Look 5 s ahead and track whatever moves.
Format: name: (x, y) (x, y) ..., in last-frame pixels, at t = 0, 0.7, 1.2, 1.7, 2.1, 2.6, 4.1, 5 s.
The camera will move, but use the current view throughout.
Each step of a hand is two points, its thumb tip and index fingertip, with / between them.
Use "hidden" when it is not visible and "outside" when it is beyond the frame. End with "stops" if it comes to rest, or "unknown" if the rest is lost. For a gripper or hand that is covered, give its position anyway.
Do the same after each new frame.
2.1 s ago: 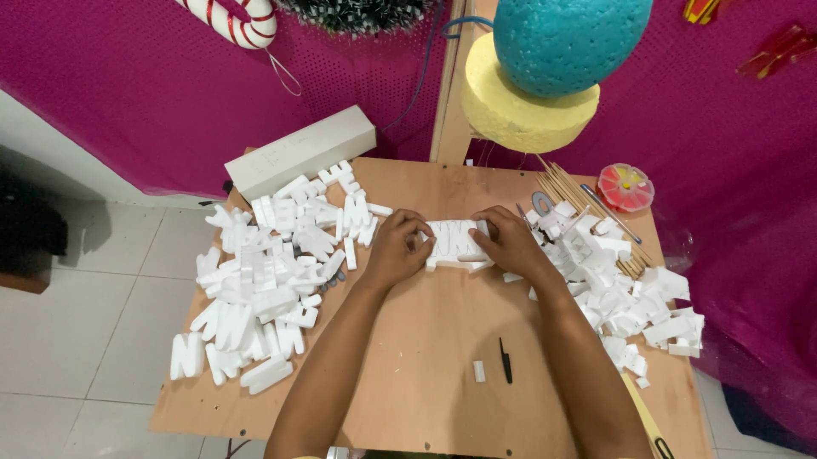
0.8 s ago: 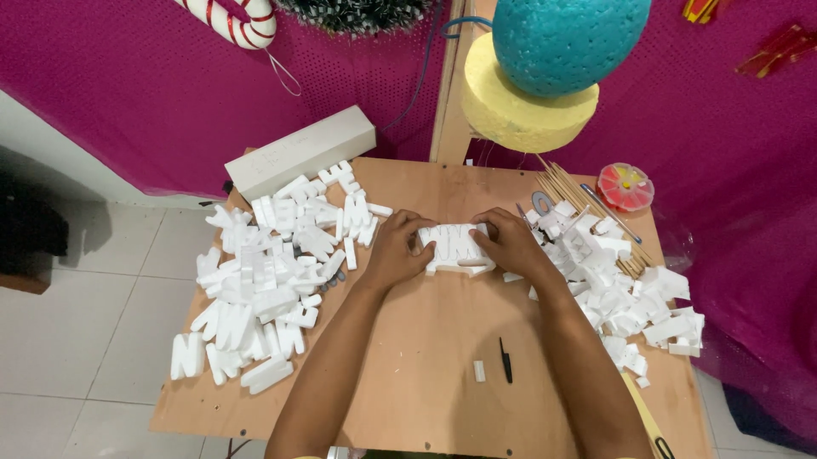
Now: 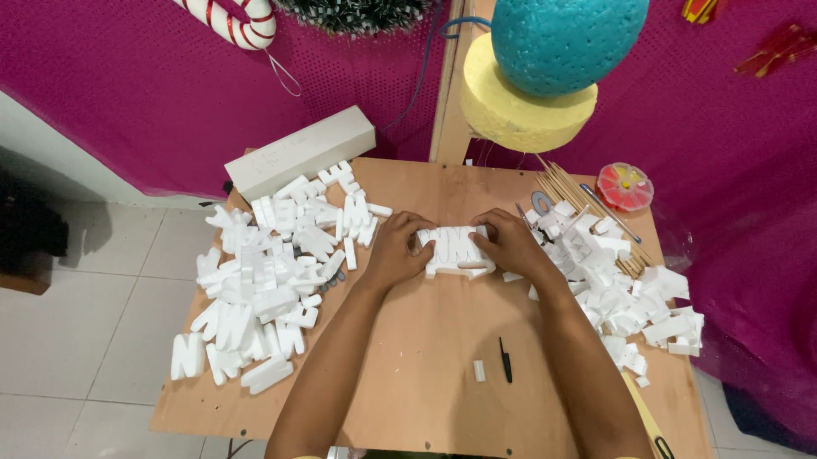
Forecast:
white foam block: (467, 249) (467, 252) (467, 253) (468, 254) (468, 256) (468, 257) (468, 261) (465, 278)
left hand: (434, 246)/(435, 230) (433, 247)/(435, 231) (434, 248)/(436, 232) (434, 248)/(436, 234) (435, 250)/(436, 234) (437, 251)/(435, 237) (438, 252)/(433, 241) (436, 266)/(430, 251)
right hand: (476, 238)/(472, 224) (476, 241)/(472, 228) (476, 242)/(472, 229) (476, 244)/(473, 231) (476, 244)/(472, 232) (476, 246)/(472, 234) (474, 252)/(471, 240) (469, 267)/(466, 255)

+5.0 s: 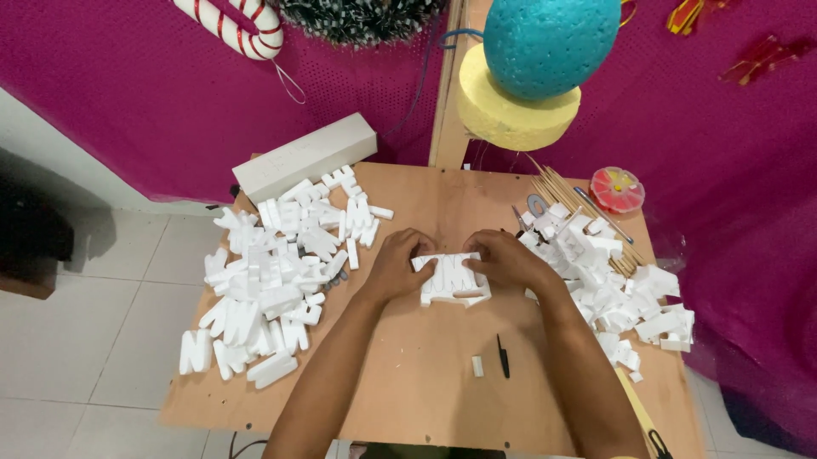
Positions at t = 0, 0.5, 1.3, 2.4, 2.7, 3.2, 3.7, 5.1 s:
white foam block: (465, 277) (468, 283) (466, 287) (491, 220) (467, 218) (463, 223) stops
narrow flared white foam piece: hidden (428, 281) (415, 261) (415, 214) (414, 200) stops
left hand: (437, 264)/(430, 251) (433, 315)/(436, 255) (418, 285)/(415, 244) (416, 260)/(420, 231) (419, 250)/(422, 215) (414, 250)/(426, 226) (424, 257)/(437, 230) (420, 252)/(435, 239)
right hand: (468, 266)/(465, 254) (469, 321)/(466, 264) (463, 327)/(459, 273) (492, 242)/(496, 209) (474, 245)/(461, 205) (460, 225)/(462, 203) stops

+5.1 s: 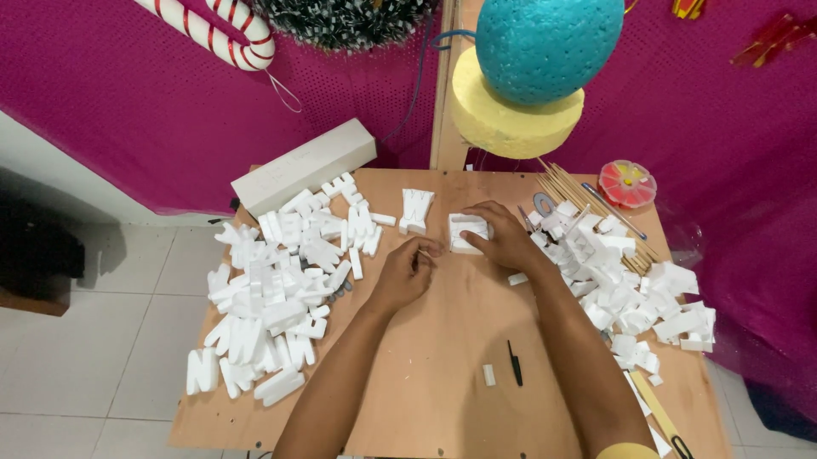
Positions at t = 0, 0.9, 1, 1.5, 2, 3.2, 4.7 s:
left hand: (423, 261)/(437, 248) (426, 260)/(439, 248) (427, 269)/(441, 250) (428, 271)/(443, 252) (428, 269)/(444, 251) (463, 263)/(445, 210) (454, 261)/(445, 215)

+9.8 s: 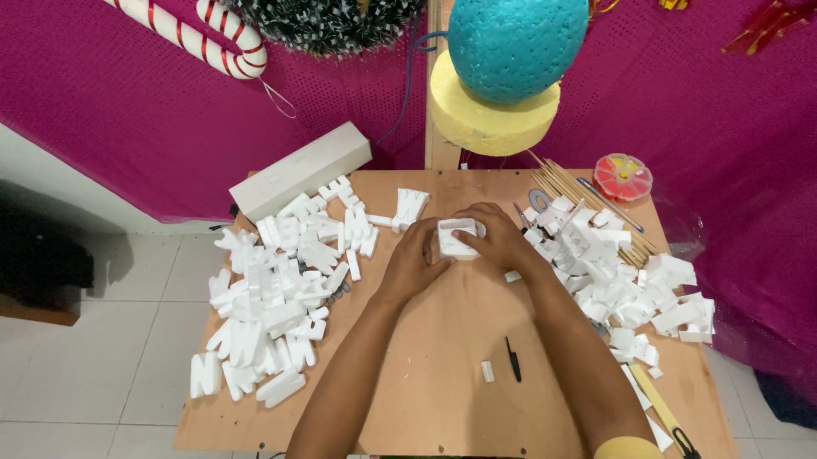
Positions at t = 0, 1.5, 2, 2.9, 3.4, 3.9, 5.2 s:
right hand: (457, 238)/(453, 217) (462, 236)/(457, 217) (463, 238)/(458, 218) (463, 237)/(458, 218) (465, 238)/(459, 220) (464, 239)/(458, 221) (480, 223)/(474, 214)

